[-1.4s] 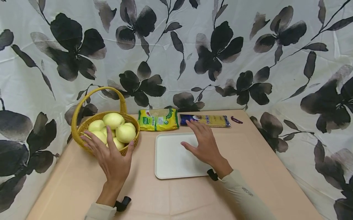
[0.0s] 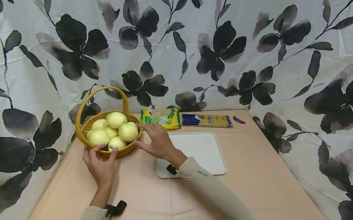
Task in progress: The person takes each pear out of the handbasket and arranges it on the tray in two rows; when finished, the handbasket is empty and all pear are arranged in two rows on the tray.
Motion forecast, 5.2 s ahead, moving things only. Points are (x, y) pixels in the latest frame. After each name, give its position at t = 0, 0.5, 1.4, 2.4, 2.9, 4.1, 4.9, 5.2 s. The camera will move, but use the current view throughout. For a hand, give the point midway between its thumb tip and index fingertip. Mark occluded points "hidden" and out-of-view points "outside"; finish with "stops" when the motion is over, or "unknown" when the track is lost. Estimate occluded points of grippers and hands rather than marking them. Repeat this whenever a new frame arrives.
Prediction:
pale yellow pear: (128, 132) (128, 132) (131, 130) (163, 134) (164, 136) stops
right hand: (133, 134) (123, 134) (126, 129) (158, 133) (162, 135) (163, 133) (122, 121) (114, 119)

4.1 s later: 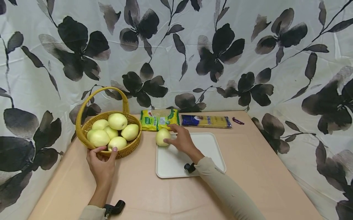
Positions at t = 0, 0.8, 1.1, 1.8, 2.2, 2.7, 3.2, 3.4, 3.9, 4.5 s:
pale yellow pear: (117, 122) (117, 122) (117, 121) (116, 121) (123, 117) (153, 121) (177, 130) (179, 134) (179, 136) hidden
right hand: (163, 133) (122, 121) (114, 119) (110, 120) (117, 117) (148, 120) (173, 128) (176, 131) (177, 133) (151, 122)

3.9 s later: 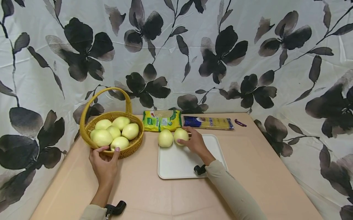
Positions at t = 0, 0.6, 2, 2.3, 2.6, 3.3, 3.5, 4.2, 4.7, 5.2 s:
pale yellow pear: (102, 138) (102, 138) (101, 137) (104, 134) (114, 129) (148, 126) (160, 125) (194, 131) (198, 138) (198, 138)
right hand: (179, 134) (154, 123) (94, 135) (98, 130) (110, 125) (148, 121) (160, 121) (195, 127) (198, 133) (198, 132)

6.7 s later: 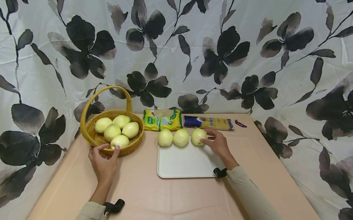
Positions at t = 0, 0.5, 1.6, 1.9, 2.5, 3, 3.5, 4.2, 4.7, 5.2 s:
pale yellow pear: (130, 130) (130, 130) (130, 130) (130, 130) (130, 131) (130, 130) (132, 124) (164, 122) (196, 125) (216, 134)
right hand: (202, 135) (201, 129) (136, 122) (128, 125) (126, 130) (126, 130) (128, 124) (162, 123) (196, 125) (216, 134)

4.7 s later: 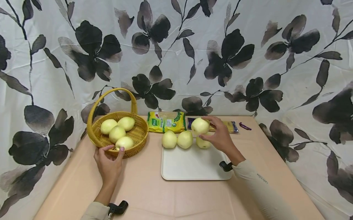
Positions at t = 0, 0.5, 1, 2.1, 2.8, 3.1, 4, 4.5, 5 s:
pale yellow pear: (200, 127) (220, 136) (216, 141) stops
right hand: (200, 127) (220, 136) (216, 141) (199, 127) (152, 122) (134, 126) (120, 141) stops

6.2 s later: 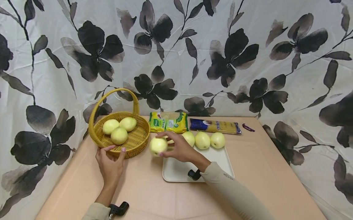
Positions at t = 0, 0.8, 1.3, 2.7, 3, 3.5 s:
pale yellow pear: (158, 147) (171, 162) (170, 161) (173, 156) stops
right hand: (156, 146) (168, 163) (168, 159) (118, 126) (116, 130) (116, 134)

